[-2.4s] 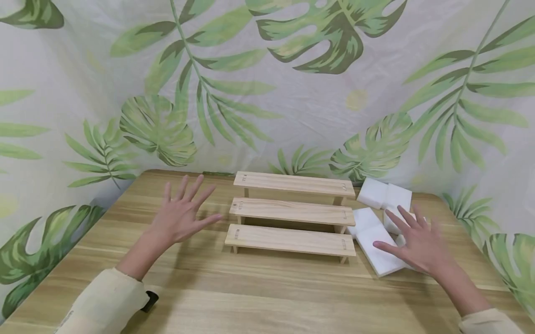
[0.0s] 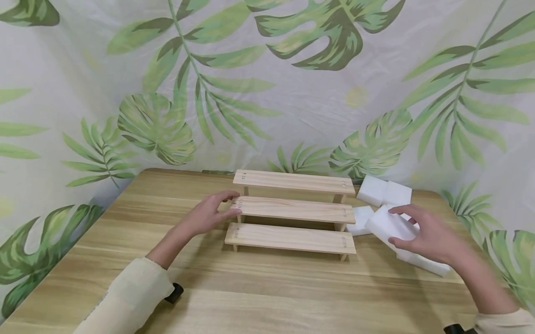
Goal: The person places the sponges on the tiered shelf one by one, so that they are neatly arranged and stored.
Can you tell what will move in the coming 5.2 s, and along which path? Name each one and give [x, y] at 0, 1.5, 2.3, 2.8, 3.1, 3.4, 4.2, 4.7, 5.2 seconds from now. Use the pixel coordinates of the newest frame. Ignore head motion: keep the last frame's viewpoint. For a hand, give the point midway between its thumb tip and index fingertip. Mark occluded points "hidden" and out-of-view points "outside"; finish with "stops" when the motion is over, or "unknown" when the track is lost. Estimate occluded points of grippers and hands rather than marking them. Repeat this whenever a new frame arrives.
white rectangular sponge: [391, 230] [361, 201] [346, 194] [336, 191] [331, 190] [324, 187] [303, 175] [288, 175] [284, 173]
right hand: [377, 226] [349, 202] [338, 195] [330, 193] [324, 190] [318, 188] [301, 178] [287, 178] [281, 176]

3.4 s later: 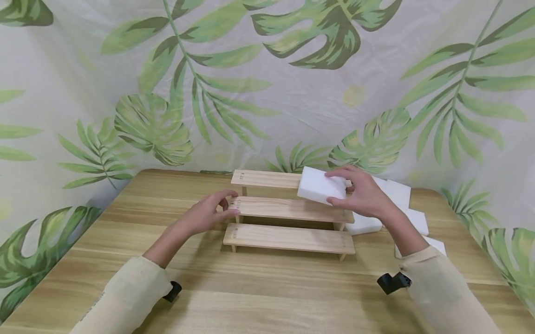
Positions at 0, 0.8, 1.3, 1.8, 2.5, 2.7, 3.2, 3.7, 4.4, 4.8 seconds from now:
white rectangular sponge: [322, 186] [301, 175] [286, 175] [282, 173] [274, 172] [273, 172] [270, 171] stops
right hand: [316, 188] [299, 178] [285, 178] [279, 176] [272, 174] [270, 174] [268, 173] [264, 174] [264, 174] [269, 172]

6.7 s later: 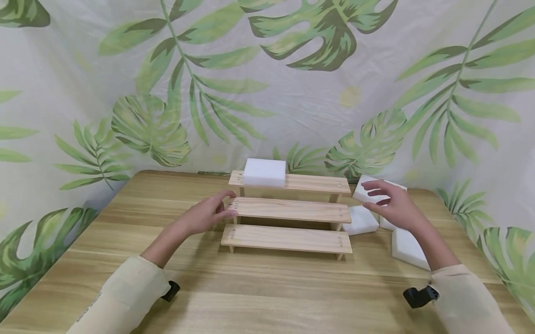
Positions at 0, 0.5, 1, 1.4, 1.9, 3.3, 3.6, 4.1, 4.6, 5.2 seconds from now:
white rectangular sponge: [360, 220] [360, 220] [360, 220] [360, 221] [360, 220] [374, 188] [374, 185] [359, 185] [352, 185] [344, 183]
right hand: [351, 195] [353, 212] [352, 216] [351, 218] [351, 219] [371, 190] [370, 186] [357, 185] [349, 186] [341, 185]

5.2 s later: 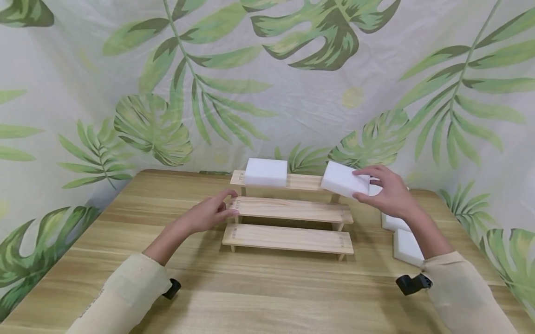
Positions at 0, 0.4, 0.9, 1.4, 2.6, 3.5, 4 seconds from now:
white rectangular sponge: [345, 181] [342, 180] [338, 179] [329, 178] [316, 176] stops
right hand: [343, 185] [340, 184] [336, 182] [326, 181] [312, 178] stops

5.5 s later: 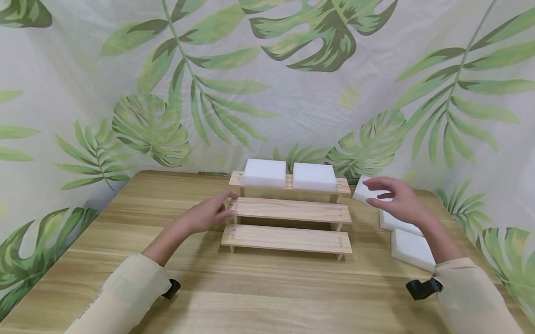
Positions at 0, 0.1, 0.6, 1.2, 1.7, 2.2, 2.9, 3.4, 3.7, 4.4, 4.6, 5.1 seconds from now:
white rectangular sponge: [414, 250] [414, 250] [414, 250] [414, 250] [417, 252] [399, 246] [377, 240] [371, 236] [376, 231] [387, 218] [388, 216] [380, 213]
right hand: [354, 191] [358, 195] [381, 214] [394, 235] [390, 241] [374, 238] [366, 241] [364, 239] [369, 235] [381, 221] [382, 220] [374, 219]

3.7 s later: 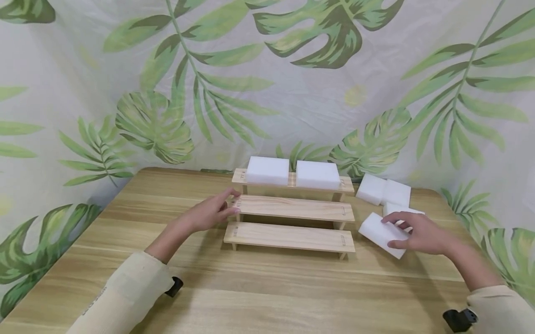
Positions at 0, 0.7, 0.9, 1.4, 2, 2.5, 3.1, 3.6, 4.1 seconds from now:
white rectangular sponge: [384, 235] [393, 221] [393, 219] [384, 217] [364, 223] [348, 221] [333, 217] [325, 215] [316, 212]
right hand: [373, 234] [385, 220] [385, 219] [378, 219] [357, 224] [342, 223] [328, 219] [318, 217] [312, 214]

